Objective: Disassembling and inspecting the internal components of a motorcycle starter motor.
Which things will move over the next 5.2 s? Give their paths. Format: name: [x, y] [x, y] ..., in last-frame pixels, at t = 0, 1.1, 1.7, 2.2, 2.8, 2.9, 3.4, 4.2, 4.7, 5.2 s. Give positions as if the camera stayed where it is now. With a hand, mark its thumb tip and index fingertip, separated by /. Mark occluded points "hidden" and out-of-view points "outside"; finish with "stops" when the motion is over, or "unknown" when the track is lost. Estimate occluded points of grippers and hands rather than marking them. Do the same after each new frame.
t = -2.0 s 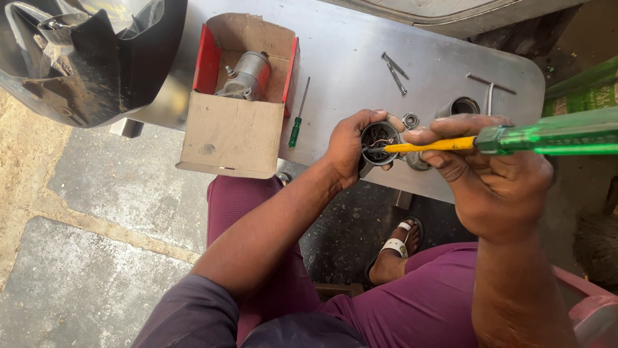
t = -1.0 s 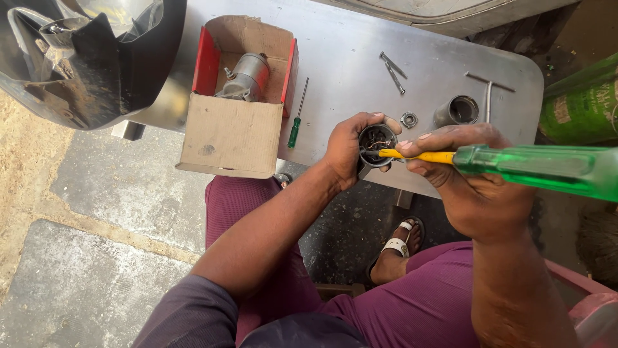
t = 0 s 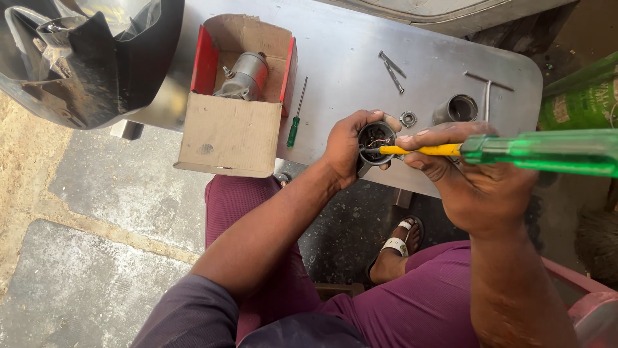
large green and yellow screwdriver: [485, 150] [490, 142] [496, 158] [499, 152] [478, 155] [483, 143] [494, 152] [505, 161] [398, 164] [396, 164]
right hand: [410, 155]/[425, 133] [417, 152]/[427, 123] [423, 160]/[432, 129] [413, 157]/[435, 131] [411, 159]/[423, 130] [407, 163]/[418, 131] [409, 158]/[431, 125] [470, 165]/[481, 139] [384, 167]/[381, 142] [387, 169]/[379, 149]

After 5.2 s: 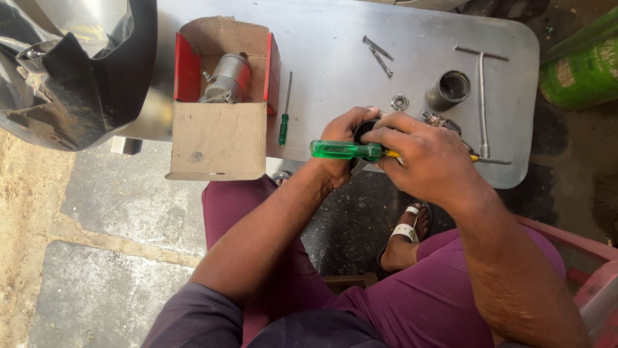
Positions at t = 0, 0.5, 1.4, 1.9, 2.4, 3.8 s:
large green and yellow screwdriver: [386, 153] [385, 150] [389, 149] [425, 126] [426, 122] [401, 107]
left hand: [370, 108]/[385, 121] [370, 109]/[383, 124] [370, 105]/[385, 119] [373, 105]/[382, 108] [379, 114]/[381, 113] [371, 104]/[374, 111]
right hand: [378, 159]/[367, 140] [374, 159]/[367, 142] [380, 160]/[373, 139] [393, 129]/[400, 114] [406, 124]/[410, 106] [385, 112]/[388, 97]

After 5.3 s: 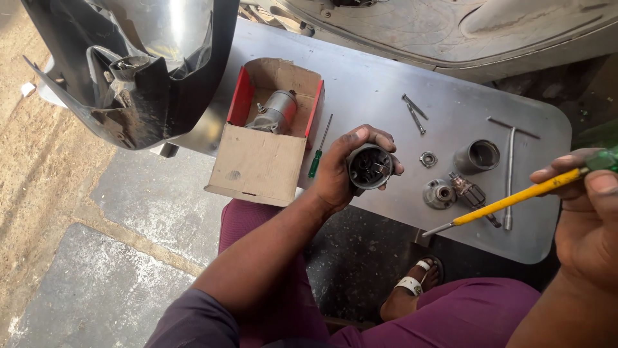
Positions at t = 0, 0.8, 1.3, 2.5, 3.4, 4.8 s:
round metal starter motor end housing: [369, 167] [389, 172] [363, 149] [361, 118] [389, 165] [389, 197]
large green and yellow screwdriver: [550, 185] [432, 195] [467, 164] [526, 158] [434, 201] [518, 333]
black brush holder plate: [369, 167] [386, 170] hidden [371, 135] stops
left hand: [360, 130]/[386, 146] [388, 136]/[405, 154] [370, 140]/[367, 124] [357, 107]/[360, 91] [372, 138]/[409, 142] [372, 166]/[412, 167]
right hand: [609, 177]/[587, 170] [411, 196]/[408, 173] [443, 167]/[442, 146] [494, 154]/[491, 147] [405, 202]/[402, 180] outside/[603, 328]

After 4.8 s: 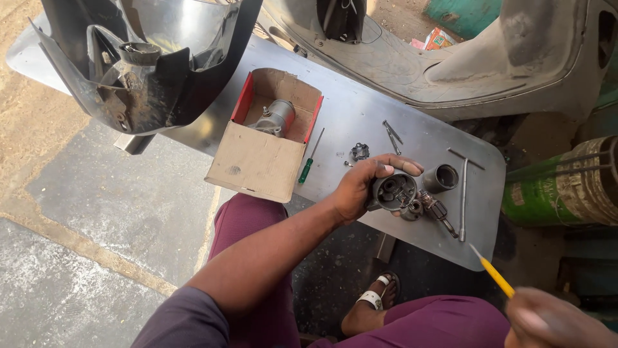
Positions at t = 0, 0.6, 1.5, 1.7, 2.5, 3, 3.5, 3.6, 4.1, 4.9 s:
round metal starter motor end housing: [395, 191] [392, 205] [391, 199] [391, 209] [391, 203] [385, 204] [413, 220] [417, 221] [401, 210] [335, 147]
large green and yellow screwdriver: [502, 282] [434, 269] [565, 326] [515, 309] [445, 298] [506, 317] [418, 265] [419, 262] [419, 250] [398, 221]
left hand: [385, 165]/[413, 169] [390, 190]/[417, 192] [383, 172]/[420, 183] [385, 183]/[421, 193] [385, 182]/[417, 187] [370, 184]/[411, 161] [418, 254]/[434, 178] [417, 251]/[438, 180] [423, 228]/[417, 182] [309, 120]/[338, 119]
right hand: [555, 303]/[557, 266] [379, 242]/[390, 199] [576, 340]/[573, 343] [569, 346]/outside [451, 333]/[447, 314] [577, 330]/[556, 311] [419, 253]/[418, 236] [425, 250]/[423, 236] [419, 236]/[423, 226] [357, 262]/[348, 259]

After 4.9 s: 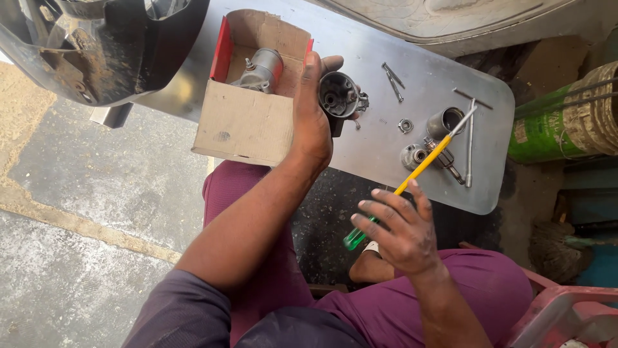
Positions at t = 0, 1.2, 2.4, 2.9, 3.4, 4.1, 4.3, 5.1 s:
round metal starter motor end housing: [338, 97] [338, 92] [338, 88] [345, 89] [348, 90] [372, 108] [396, 134] [392, 143]
large green and yellow screwdriver: [410, 179] [463, 126] [462, 110] stops
black brush holder plate: [362, 102] [362, 102] [362, 102] [367, 105] [375, 116] [439, 113] [468, 150] [409, 119]
left hand: [307, 63]/[341, 62] [313, 57]/[341, 65] [312, 50]/[342, 60] [323, 53]/[350, 64] [331, 53]/[353, 65] [347, 64]/[392, 79] [393, 87]/[420, 111] [402, 108]/[406, 122]
right hand: [364, 222]/[355, 220] [471, 176]/[479, 148] [393, 98]/[392, 91] [372, 101]/[379, 100] [388, 98]/[392, 93] [432, 126]/[440, 107] [460, 163]/[475, 136] [450, 154]/[444, 140]

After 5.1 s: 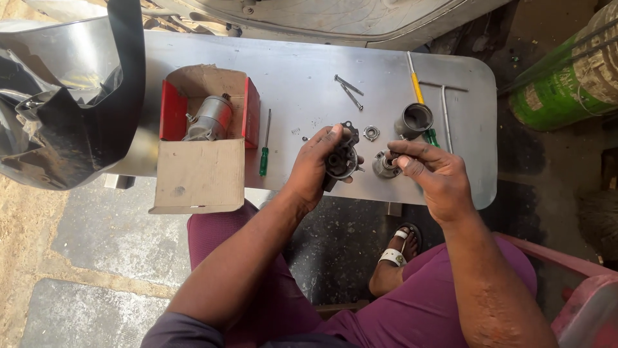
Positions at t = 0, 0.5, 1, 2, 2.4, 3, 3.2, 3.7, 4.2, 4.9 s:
round metal starter motor end housing: [339, 161] [343, 161] [344, 163] [351, 174] [348, 168] [346, 171] stops
black brush holder plate: [349, 134] [348, 135] [349, 135] [362, 142] [356, 137] [356, 137] [354, 137] [352, 138] [352, 132] [353, 137]
left hand: [336, 127]/[352, 136] [330, 127]/[348, 136] [331, 128]/[351, 139] [345, 137]/[365, 149] [339, 133]/[360, 146] [339, 135]/[362, 145] [337, 135]/[359, 147] [332, 136]/[355, 146] [331, 132]/[355, 141] [335, 137]/[358, 146]
right hand: [403, 160]/[394, 146] [379, 170]/[387, 167] [361, 184]/[367, 181] [355, 189]/[352, 178] [372, 186]/[357, 177] [359, 199]/[353, 184] [357, 196]/[351, 183] [348, 202]/[342, 182] [369, 195]/[356, 177] [353, 198]/[349, 186]

